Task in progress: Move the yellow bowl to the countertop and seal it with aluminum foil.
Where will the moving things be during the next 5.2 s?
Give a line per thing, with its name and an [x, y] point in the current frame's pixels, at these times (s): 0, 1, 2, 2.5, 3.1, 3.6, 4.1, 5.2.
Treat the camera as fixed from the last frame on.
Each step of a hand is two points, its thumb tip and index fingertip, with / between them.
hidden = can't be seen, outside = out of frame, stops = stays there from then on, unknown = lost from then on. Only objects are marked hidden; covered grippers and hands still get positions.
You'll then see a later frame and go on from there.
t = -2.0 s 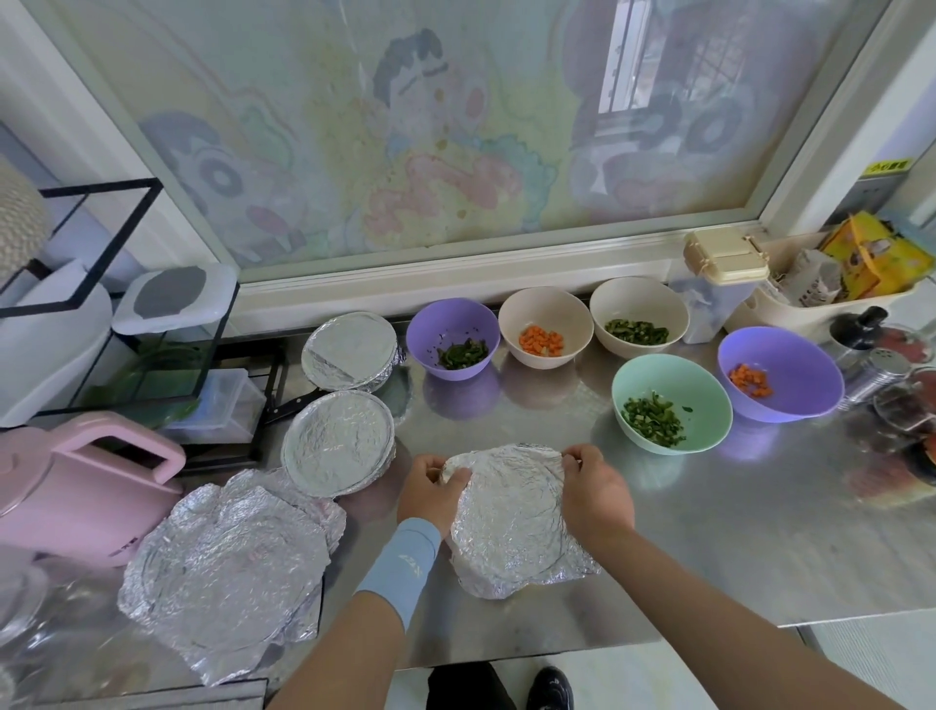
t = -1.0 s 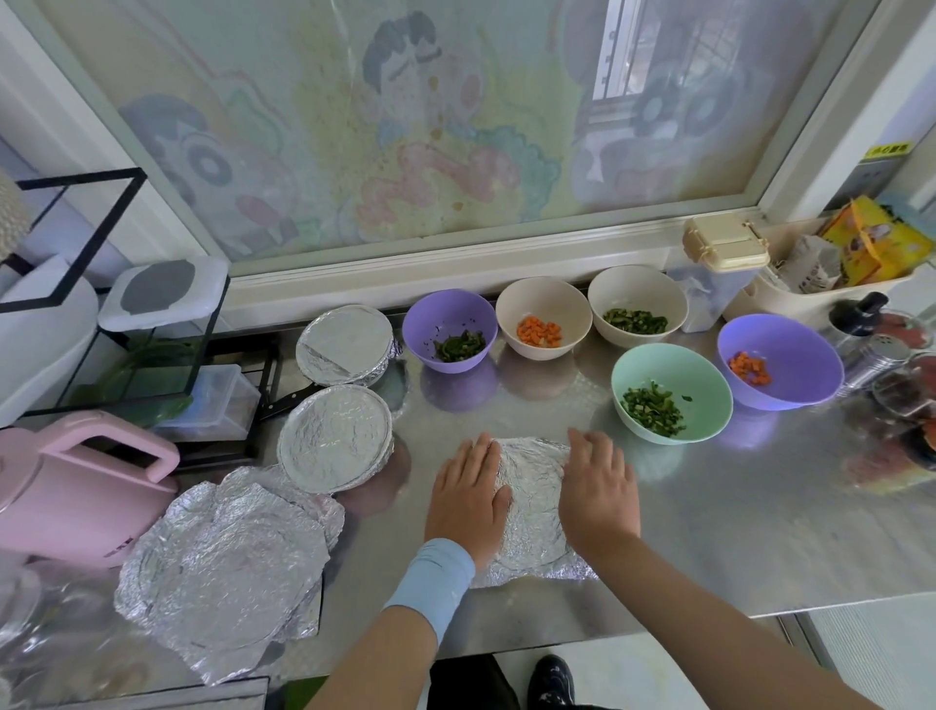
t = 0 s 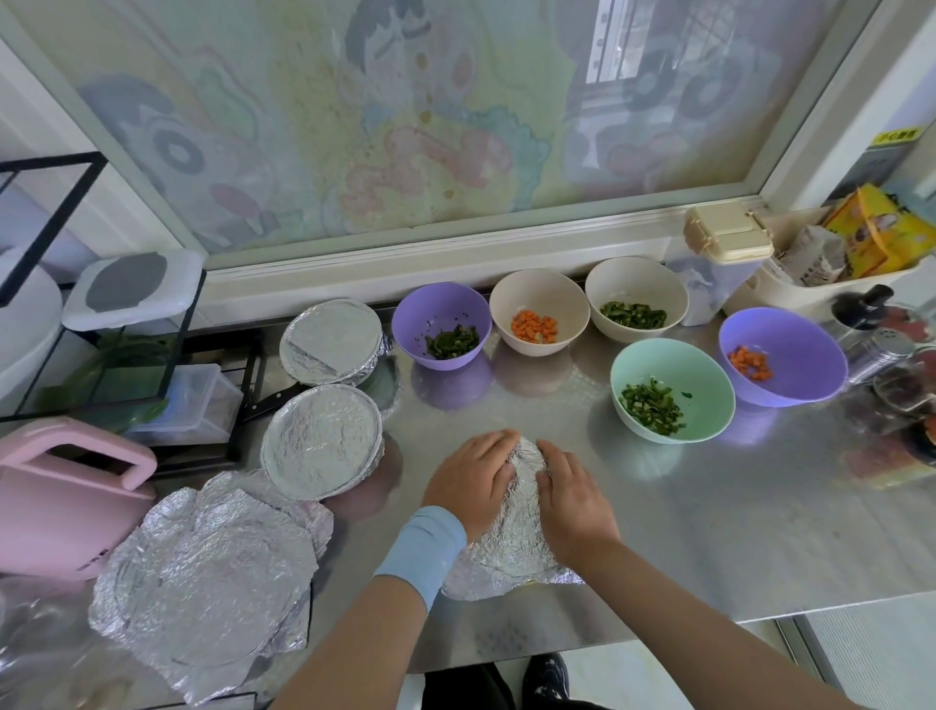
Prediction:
left hand: [506, 460]/[515, 431] [476, 451]/[472, 433] [470, 487]/[473, 464] [518, 457]/[526, 440] [475, 461]/[486, 450] [475, 452]/[479, 427] [498, 433]/[504, 440] [525, 434]/[531, 431]
right hand: [541, 472]/[540, 442] [550, 481]/[552, 445] [548, 491]/[564, 448] [545, 485]/[549, 447] [559, 494]/[572, 453] [560, 457]/[553, 428] [554, 448]/[552, 430] [537, 434]/[534, 432]

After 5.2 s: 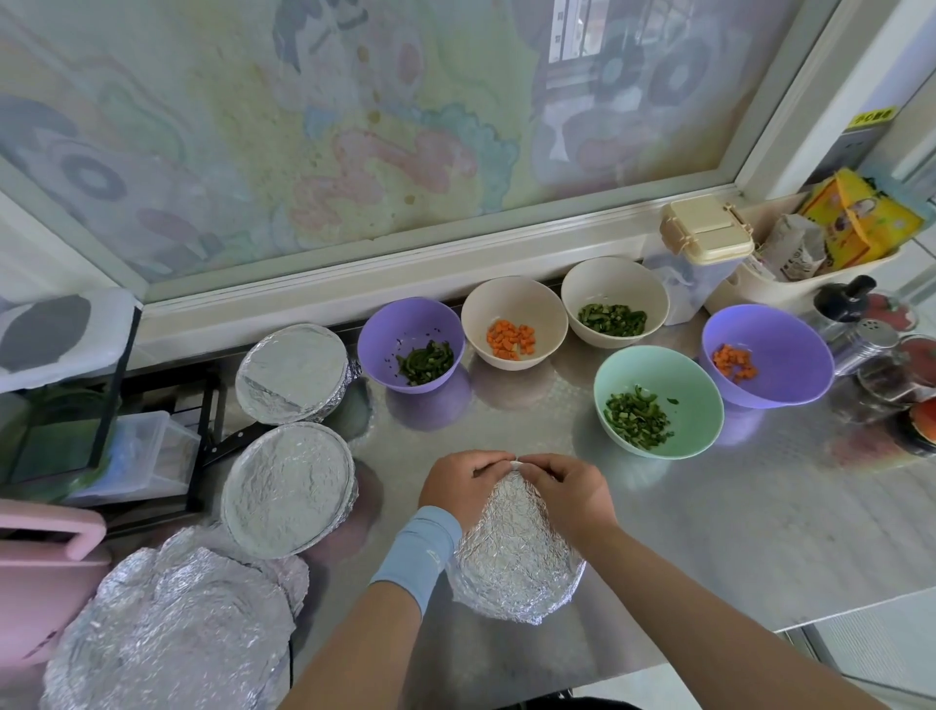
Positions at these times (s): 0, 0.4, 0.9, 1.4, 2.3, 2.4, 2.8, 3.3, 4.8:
bowl with aluminum foil cover: [515, 540] [513, 541] [515, 539] [517, 540] [527, 543] [531, 546] [533, 547] [536, 544] [540, 540]
left hand: [508, 464]/[514, 459] [485, 450]/[503, 461] [477, 458]/[465, 490] [508, 465]/[514, 463] [519, 461]/[524, 460] [514, 461]/[519, 459] [515, 463]/[523, 457] [513, 467]/[527, 456] [518, 458]/[528, 450]

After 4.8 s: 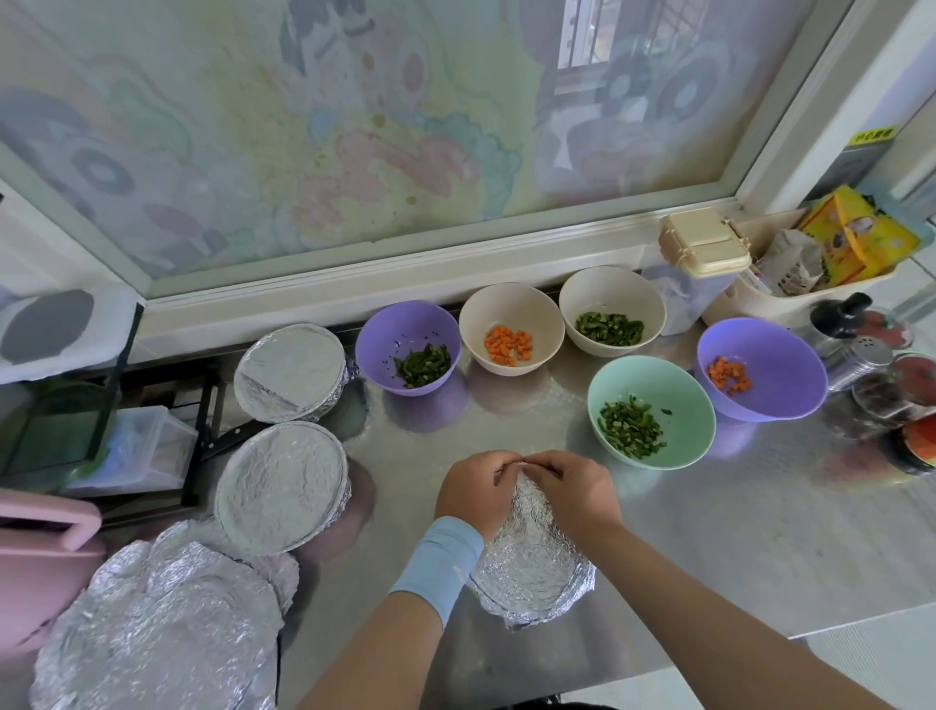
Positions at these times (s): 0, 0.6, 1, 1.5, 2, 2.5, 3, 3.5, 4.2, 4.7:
left hand: [510, 463]/[520, 456] [500, 462]/[507, 454] [508, 458]/[513, 463] [513, 467]/[519, 463] [500, 473]/[512, 470] [499, 471]/[506, 473] [513, 472]/[519, 473] [496, 483]/[503, 475] [491, 476]/[508, 468] [516, 472]/[527, 463]
right hand: [526, 468]/[523, 464] [530, 470]/[528, 469] [521, 470]/[519, 470] [525, 473]/[522, 470] [525, 475]/[522, 472] [524, 478]/[524, 470] [524, 482]/[519, 480] [527, 483]/[525, 479] [533, 484]/[531, 484] [526, 486]/[523, 476]

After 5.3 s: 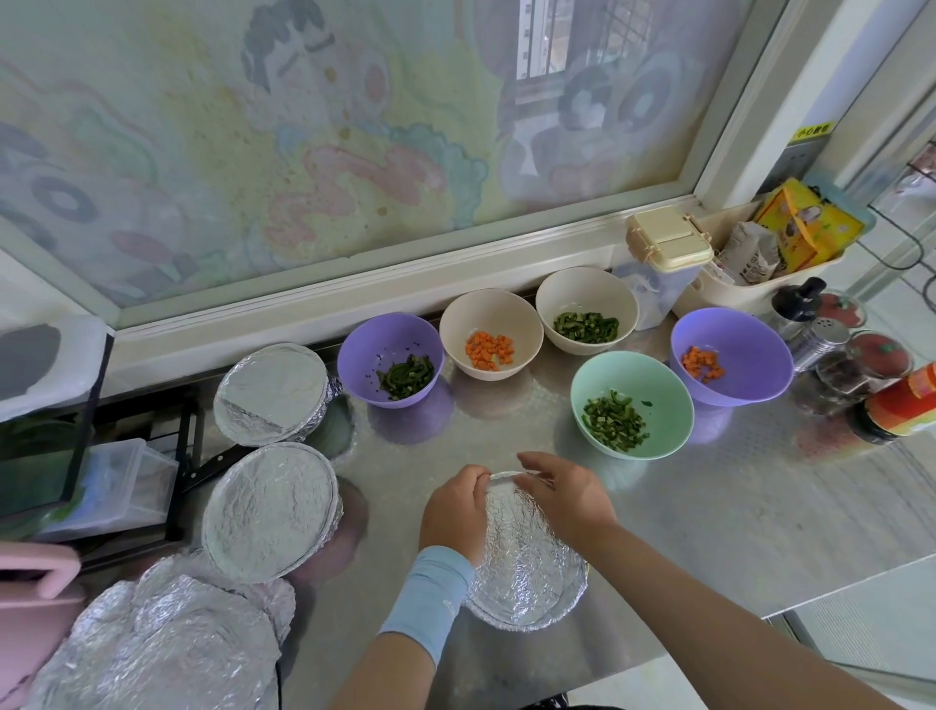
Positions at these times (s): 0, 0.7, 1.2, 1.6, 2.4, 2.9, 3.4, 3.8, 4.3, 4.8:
bowl with aluminum foil cover: [521, 550] [522, 546] [527, 547] [528, 550] [529, 549] [532, 551] stops
left hand: [479, 472]/[488, 474] [483, 471]/[494, 469] [503, 469]/[512, 466] [490, 477]/[506, 455] [488, 481]/[513, 464] [516, 472]/[524, 465] [502, 475]/[514, 475] [524, 468]/[531, 471] [511, 461]/[515, 470] [515, 467]/[519, 463]
right hand: [516, 476]/[518, 457] [521, 469]/[519, 453] [531, 467]/[523, 470] [528, 474]/[525, 474] [529, 475]/[524, 469] [527, 483]/[530, 462] [532, 478]/[533, 464] [547, 486]/[538, 479] [537, 465]/[542, 472] [537, 463]/[539, 472]

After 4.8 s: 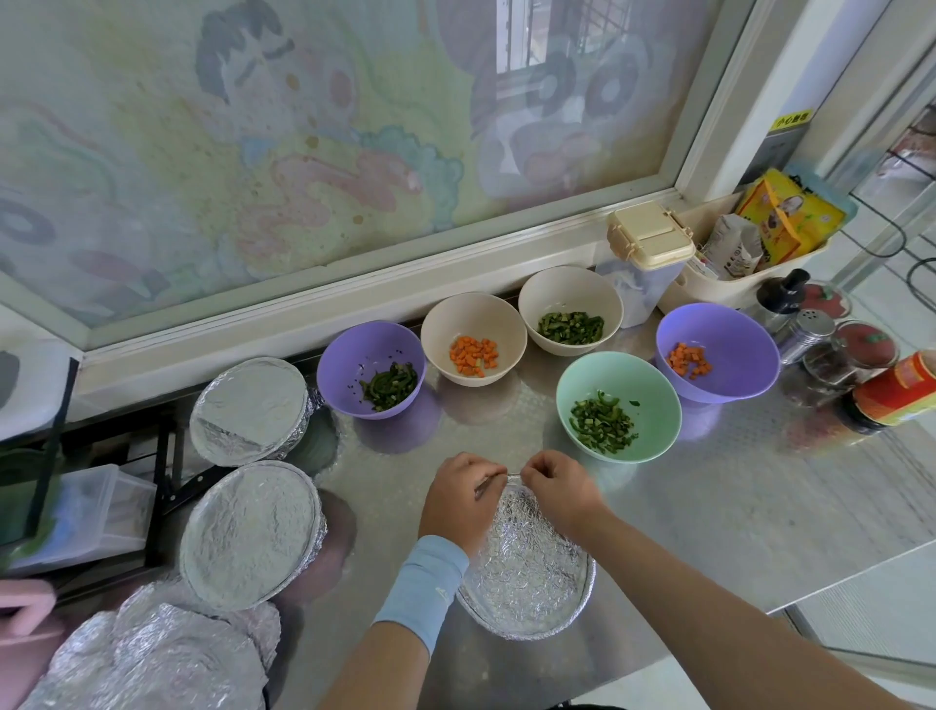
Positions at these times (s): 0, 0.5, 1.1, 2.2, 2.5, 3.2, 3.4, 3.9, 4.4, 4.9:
bowl with aluminum foil cover: [525, 558] [524, 568] [520, 570] [521, 571] [521, 571] [513, 570] [515, 572] [494, 555] [482, 544] [479, 538]
left hand: [501, 477]/[505, 473] [504, 488]/[507, 481] [477, 491]/[492, 481] [488, 492]/[503, 492] [477, 495]/[484, 473] [429, 516]/[449, 494] [451, 530]/[457, 504] [411, 557]/[419, 532] [412, 539]/[429, 512] [408, 525]/[432, 509]
right hand: [524, 471]/[526, 480] [513, 487]/[509, 488] [516, 487]/[507, 489] [525, 488]/[516, 486] [527, 488]/[517, 491] [536, 489]/[517, 463] [519, 500]/[496, 481] [557, 517]/[537, 481] [533, 512]/[520, 488] [527, 488]/[512, 467]

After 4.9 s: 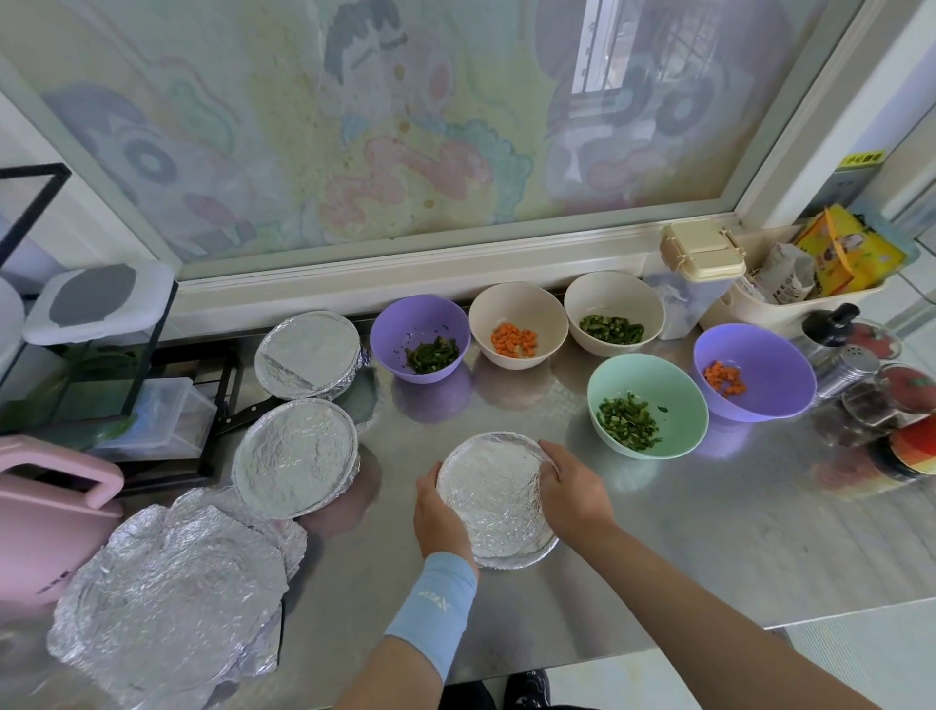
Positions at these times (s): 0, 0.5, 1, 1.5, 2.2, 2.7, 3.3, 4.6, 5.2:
bowl with aluminum foil cover: [497, 498] [497, 495] [497, 493] [497, 480] [497, 477] [495, 473] [495, 469] [494, 457] [486, 465]
left hand: [436, 472]/[458, 464] [442, 474]/[463, 467] [438, 485]/[449, 484] [467, 484]/[435, 449] [422, 486]/[425, 485] [428, 481]/[439, 471] [506, 534]/[501, 477] [451, 510]/[464, 479] [428, 478]/[443, 469]
right hand: [549, 460]/[537, 441] [535, 445]/[525, 426] [525, 456]/[524, 422] [493, 498]/[517, 431] [538, 465]/[549, 425] [561, 480]/[552, 446] [511, 525]/[515, 462] [512, 506]/[518, 517] [541, 462]/[537, 460]

